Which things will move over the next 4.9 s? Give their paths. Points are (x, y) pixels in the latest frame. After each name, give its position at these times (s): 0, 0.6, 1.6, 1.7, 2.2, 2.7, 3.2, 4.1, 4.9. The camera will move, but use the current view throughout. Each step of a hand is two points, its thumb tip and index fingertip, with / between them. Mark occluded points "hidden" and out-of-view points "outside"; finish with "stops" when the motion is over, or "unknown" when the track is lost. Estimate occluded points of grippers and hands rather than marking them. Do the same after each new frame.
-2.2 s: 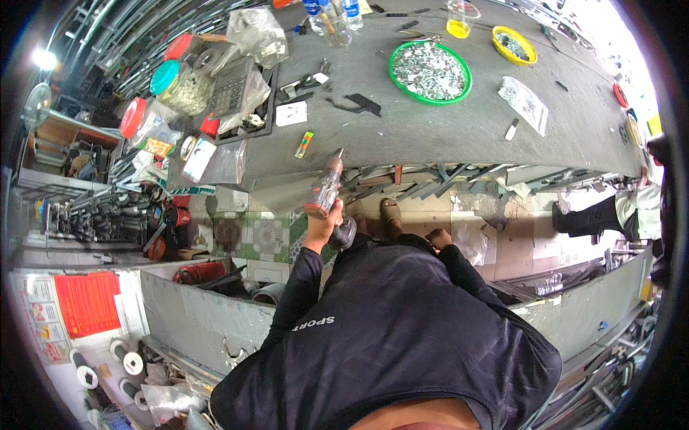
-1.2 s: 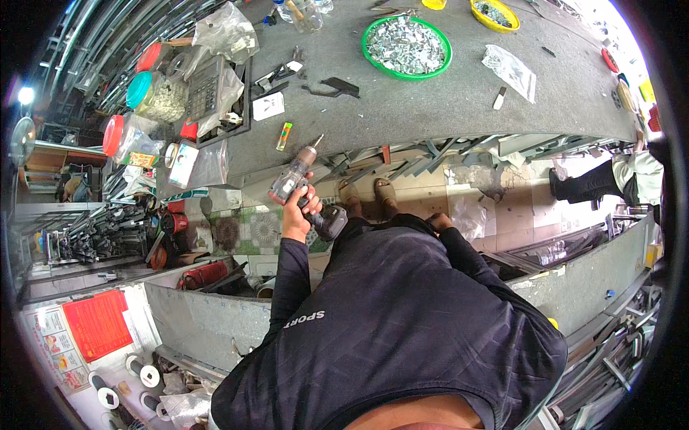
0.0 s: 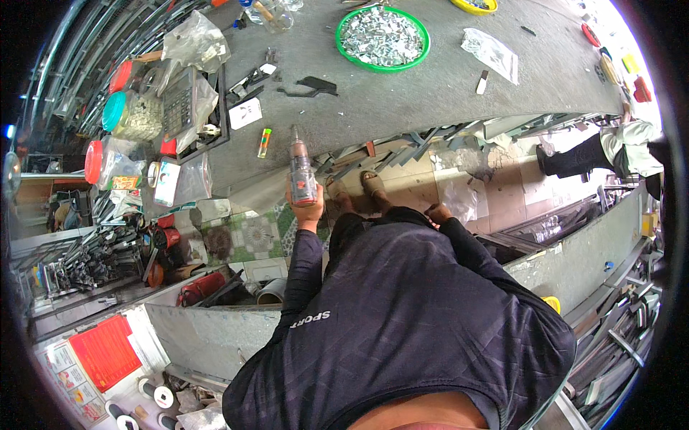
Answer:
grey and red cordless drill: (303, 177) (343, 167) (372, 192) (377, 189) (377, 190) (380, 180) (381, 145) (355, 193) (346, 213)
left hand: (318, 185)/(304, 173) (358, 175)/(338, 155) (372, 203)/(371, 209) (376, 203)/(372, 209) (377, 208)/(374, 190) (389, 208)/(375, 172) (373, 190)/(341, 148) (306, 153)/(313, 174) (329, 148)/(340, 190)
right hand: (422, 212)/(425, 216) (426, 213)/(428, 217) (379, 206)/(382, 194) (384, 207)/(387, 198) (392, 197)/(393, 184) (403, 174)/(410, 141) (381, 176)/(377, 149) (363, 215)/(354, 199) (386, 199)/(374, 172)

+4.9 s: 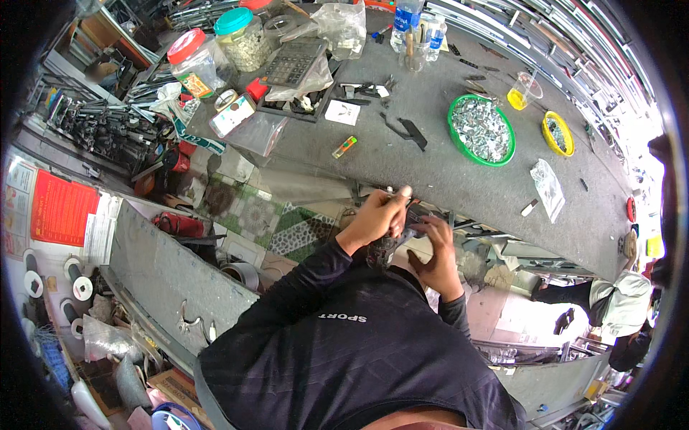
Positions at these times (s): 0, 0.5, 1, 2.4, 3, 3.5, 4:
grey and red cordless drill: (385, 245) (393, 220) (403, 162) (404, 132) (398, 128) (397, 135) (386, 126)
left hand: (406, 187)/(391, 224) (401, 155)/(382, 191) (390, 98)/(385, 133) (410, 129)/(393, 140) (411, 142)/(405, 140) (400, 147)/(397, 144) (374, 70)/(369, 86)
right hand: (413, 254)/(418, 228) (469, 217)/(444, 205) (456, 174)/(453, 174) (419, 106)/(427, 119) (396, 112)/(409, 114) (380, 129)/(392, 122) (390, 176)/(401, 113)

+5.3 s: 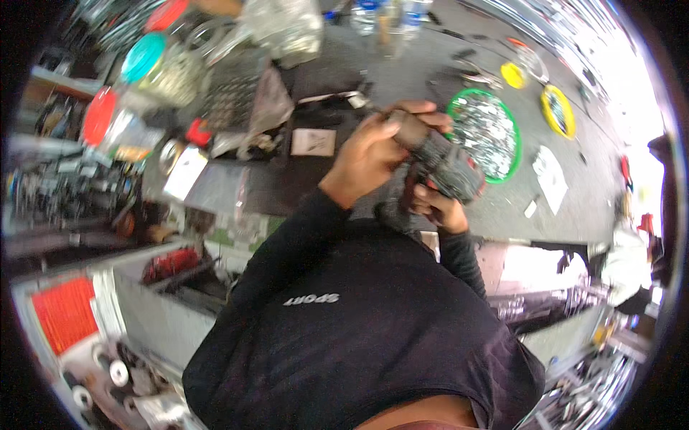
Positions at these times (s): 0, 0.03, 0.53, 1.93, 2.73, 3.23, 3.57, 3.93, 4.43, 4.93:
grey and red cordless drill: (444, 164) (445, 160) (419, 180) (418, 182) (370, 191) (369, 191) (376, 196) (365, 203) (361, 201) (375, 202)
left hand: (389, 117)/(420, 111) (395, 122)/(425, 108) (388, 141)/(401, 135) (384, 141)/(407, 132) (365, 144)/(391, 176) (366, 153)/(385, 191) (374, 164)/(387, 188) (371, 172)/(384, 179) (358, 179)/(371, 166) (381, 176)/(397, 185)
right hand: (413, 194)/(408, 183) (416, 191)/(408, 181) (394, 208)/(397, 181) (395, 202)/(402, 170) (415, 162)/(421, 161) (371, 166)/(390, 165) (406, 172)/(399, 170) (378, 173)/(389, 167) (378, 164)/(389, 161) (396, 173)/(394, 161)

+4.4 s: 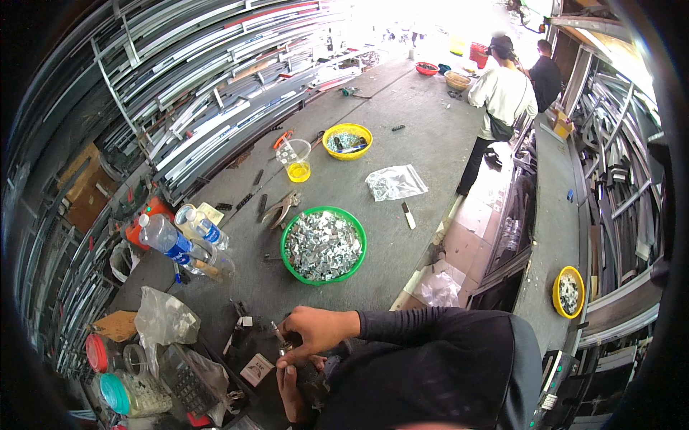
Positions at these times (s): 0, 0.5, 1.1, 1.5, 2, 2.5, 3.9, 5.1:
left hand: (290, 369)/(293, 349) (291, 361)/(310, 350) (298, 372)/(315, 357) (292, 367)/(313, 353) (290, 371)/(308, 355) (295, 375)/(316, 359) (318, 404)/(312, 368) (323, 394)/(298, 360)
right hand: (284, 356)/(292, 342) (292, 354)/(289, 344) (300, 362)/(295, 358) (295, 360)/(290, 351) (298, 361)/(284, 351) (304, 354)/(289, 354) (322, 387)/(292, 373) (319, 389)/(288, 381)

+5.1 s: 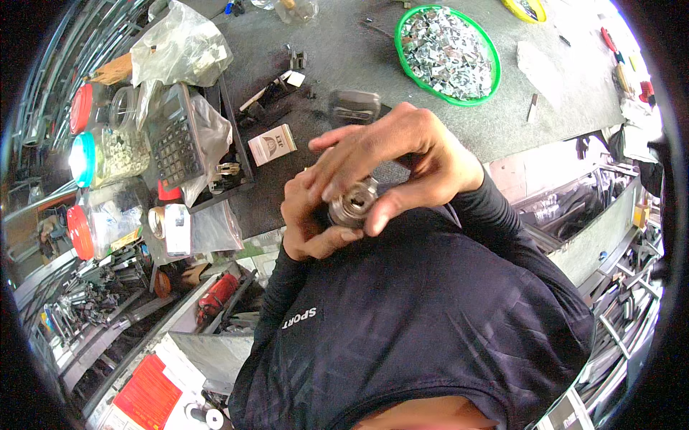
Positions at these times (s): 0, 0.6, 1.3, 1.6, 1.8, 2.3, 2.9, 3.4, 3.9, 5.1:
grey and red cordless drill: (351, 204) (343, 193) (318, 161) (342, 161) (357, 162) (383, 175) (372, 169) (375, 168) (377, 176) (371, 164)
left hand: (357, 233)/(351, 164) (358, 225)/(329, 137) (245, 152)/(301, 114) (260, 129)/(310, 103) (270, 127)/(318, 104) (349, 165)/(372, 125) (362, 168)/(374, 131) (354, 172)/(370, 122) (379, 201)/(367, 150) (384, 177)/(357, 139)
right hand: (380, 239)/(340, 199) (363, 230)/(347, 172) (370, 231)/(329, 103) (396, 205)/(341, 121) (409, 162)/(346, 141) (373, 161)/(342, 161) (368, 188)/(354, 150) (373, 192)/(360, 144) (373, 214)/(366, 158) (370, 192)/(362, 143)

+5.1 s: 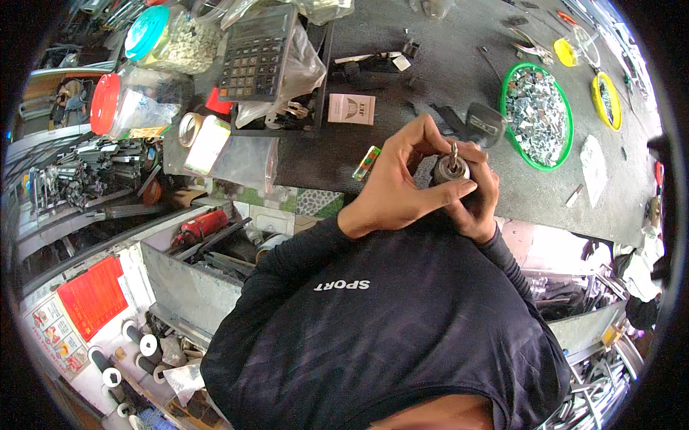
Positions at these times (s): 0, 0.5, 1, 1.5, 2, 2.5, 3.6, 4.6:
grey and red cordless drill: (452, 174) (444, 179) (448, 185) (447, 182) (444, 181) (443, 175) (449, 168) (403, 159)
left hand: (463, 191)/(455, 147) (463, 204)/(470, 149) (458, 209)/(468, 155) (457, 205)/(465, 150) (451, 187)/(463, 157) (431, 155)/(443, 148) (429, 164)/(437, 122) (421, 158)/(414, 152)
right hand: (438, 198)/(446, 151) (431, 210)/(441, 163) (429, 214)/(441, 163) (427, 211)/(441, 166) (422, 205)/(437, 160) (416, 196)/(433, 158) (426, 183)/(452, 149) (402, 171)/(402, 146)

